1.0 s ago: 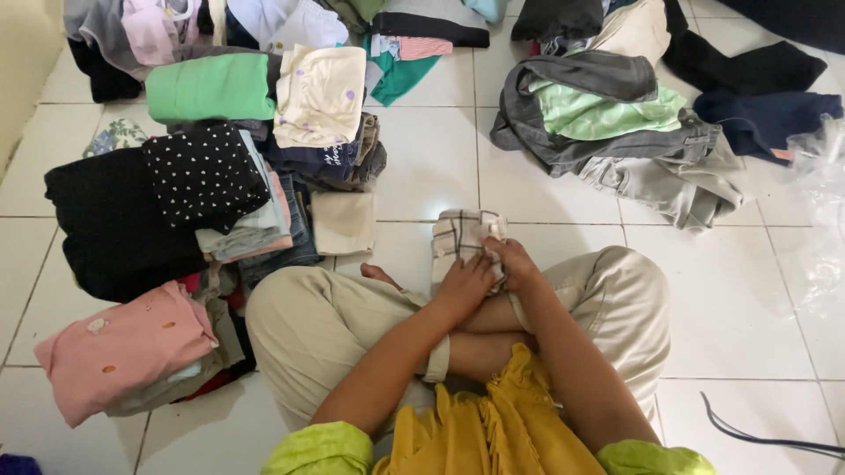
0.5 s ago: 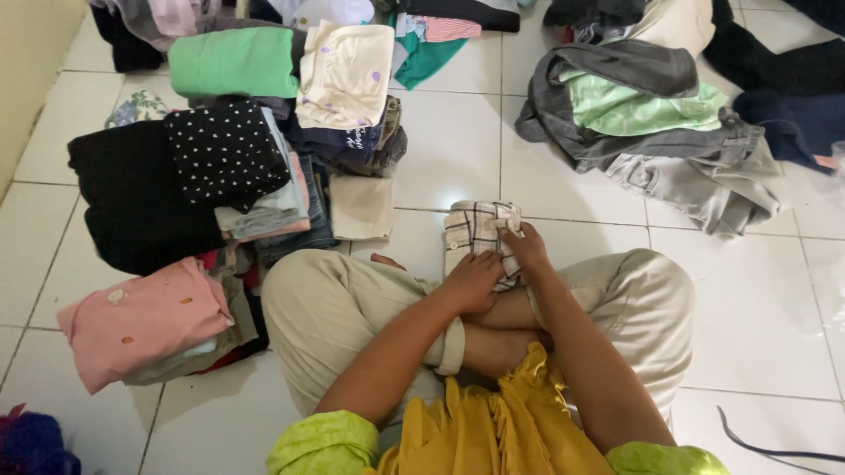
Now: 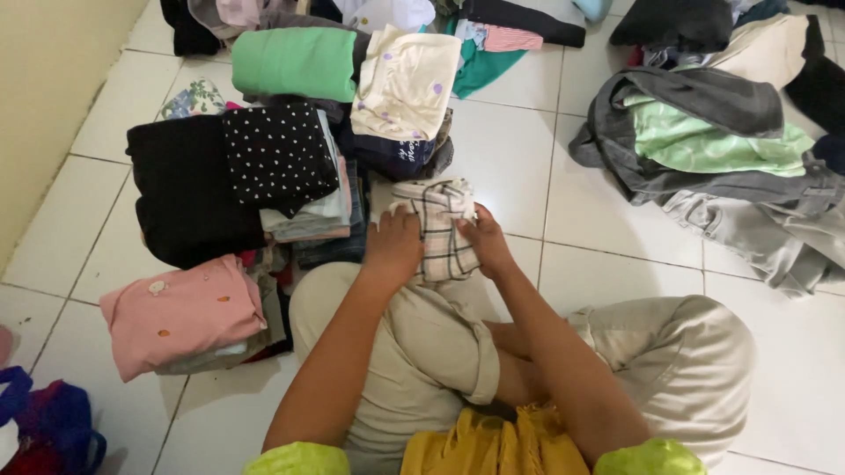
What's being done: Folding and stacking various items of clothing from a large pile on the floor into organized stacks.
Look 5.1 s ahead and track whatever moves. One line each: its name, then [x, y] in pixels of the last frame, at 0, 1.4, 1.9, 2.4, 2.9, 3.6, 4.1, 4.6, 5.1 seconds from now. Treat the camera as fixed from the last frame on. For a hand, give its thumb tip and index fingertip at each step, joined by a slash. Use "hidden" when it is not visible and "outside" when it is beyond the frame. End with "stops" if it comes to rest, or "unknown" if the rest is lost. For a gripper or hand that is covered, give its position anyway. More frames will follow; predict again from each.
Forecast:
folded white plaid garment: [438, 227] [485, 237] [493, 243] [459, 210] [449, 189] [443, 189] [449, 204] [443, 191] [446, 198]
folded plain cream cloth: [379, 201] [396, 217] [413, 200] [414, 230] [402, 218] [405, 215] [415, 226] [419, 219] [408, 216]
left hand: [423, 247]/[412, 218] [417, 221]/[404, 213] [410, 212]/[406, 216] [442, 261]/[430, 215] [438, 226]/[425, 201] [438, 230]/[438, 206] [398, 203]/[394, 203] [409, 187]/[408, 194] [449, 212]/[419, 188]
right hand: [459, 219]/[461, 204] [501, 243]/[524, 232] [502, 246]/[524, 233] [451, 233]/[470, 221] [433, 245]/[454, 211] [443, 227]/[453, 212] [442, 235]/[450, 212] [427, 221]/[441, 205] [445, 233]/[448, 221]

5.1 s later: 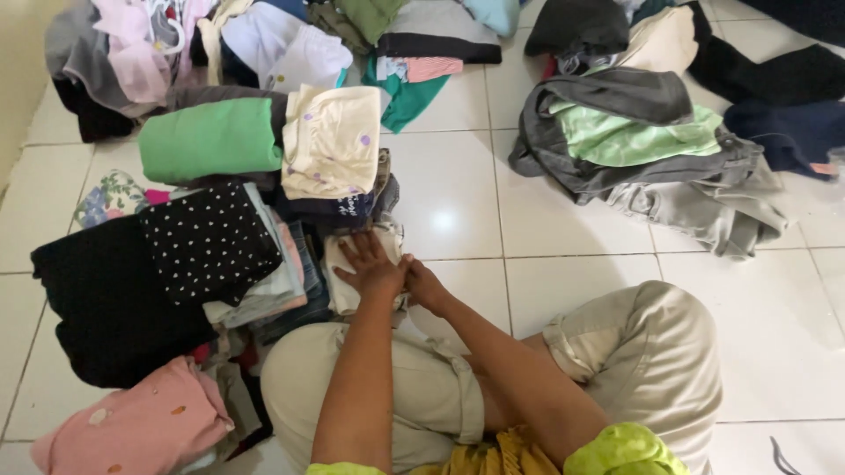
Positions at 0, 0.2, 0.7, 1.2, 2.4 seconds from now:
folded plain cream cloth: [357, 270] [353, 281] [373, 288] stops
gray garment with black band: [440, 32] [440, 32] [440, 32] [440, 32] [447, 152]
left hand: [402, 250]/[367, 232] [396, 257]/[360, 237] [465, 263]/[452, 242] [459, 230]/[445, 208] [456, 247]/[449, 230]
right hand: [403, 272]/[404, 257] [469, 277]/[464, 272] [516, 228]/[512, 225] [451, 142]/[449, 126] [428, 152]/[432, 99]

